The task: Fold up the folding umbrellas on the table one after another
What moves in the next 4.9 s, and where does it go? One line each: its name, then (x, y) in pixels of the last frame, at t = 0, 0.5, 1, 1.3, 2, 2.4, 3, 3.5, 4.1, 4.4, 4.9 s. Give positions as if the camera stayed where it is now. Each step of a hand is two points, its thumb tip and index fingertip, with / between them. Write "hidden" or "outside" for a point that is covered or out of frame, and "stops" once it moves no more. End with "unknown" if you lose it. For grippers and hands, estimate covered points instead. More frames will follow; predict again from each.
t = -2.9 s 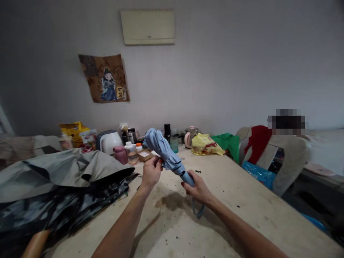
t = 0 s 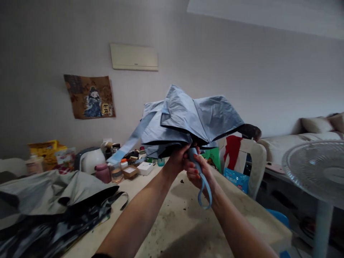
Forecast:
light blue folding umbrella: (189, 125) (185, 128) (182, 126) (181, 130) (185, 122) (182, 121) (185, 121) (184, 116) (189, 115) (179, 115) (182, 102)
left hand: (190, 142)/(194, 146) (184, 143)/(189, 146) (182, 142)/(186, 147) (181, 144)/(185, 147) (186, 134)/(185, 139) (185, 132)/(185, 136) (186, 127)/(187, 131) (186, 128)/(184, 130) (186, 129)/(191, 134) (182, 129)/(187, 135) (182, 128)/(182, 130)
right hand: (192, 155)/(188, 158) (189, 152)/(189, 161) (183, 154)/(184, 159) (185, 155)/(184, 161) (183, 143)/(182, 150) (181, 140)/(181, 148) (185, 139)/(184, 146) (183, 137)/(182, 143) (189, 133)/(188, 139) (188, 136)/(183, 143) (180, 139)/(179, 147)

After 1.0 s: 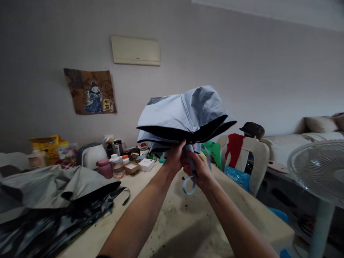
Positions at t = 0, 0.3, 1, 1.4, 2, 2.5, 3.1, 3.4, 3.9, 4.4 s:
light blue folding umbrella: (187, 123) (185, 127) (189, 118) (186, 117) (189, 118) (188, 113) (193, 112) (183, 112) (187, 98) (175, 74)
left hand: (186, 140)/(190, 145) (184, 141)/(189, 144) (190, 132)/(189, 136) (189, 129)/(189, 133) (190, 124)/(191, 128) (189, 125)/(188, 127) (190, 126)/(195, 131) (186, 126)/(191, 132) (186, 125)/(186, 127) (179, 100)/(177, 98)
right hand: (188, 151)/(188, 156) (189, 153)/(187, 159) (186, 140)/(185, 147) (185, 137)/(185, 145) (188, 136)/(188, 144) (186, 134)/(186, 141) (193, 131)/(192, 137) (192, 134)/(187, 140) (184, 136)/(183, 145) (183, 126)/(181, 136)

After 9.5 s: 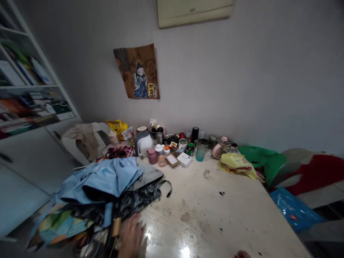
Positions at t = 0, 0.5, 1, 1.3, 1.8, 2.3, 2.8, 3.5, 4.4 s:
light blue folding umbrella: (103, 183) (103, 182) (109, 176) (111, 173) (210, 176) (239, 171) (226, 169) (246, 183) (233, 188)
left hand: (139, 225)/(140, 215) (114, 211)/(108, 212) (112, 201)/(113, 203) (118, 195)/(115, 198) (206, 206)/(203, 204) (236, 198)/(227, 196) (228, 196)/(220, 190) (238, 241)/(234, 215) (237, 217)/(230, 214)

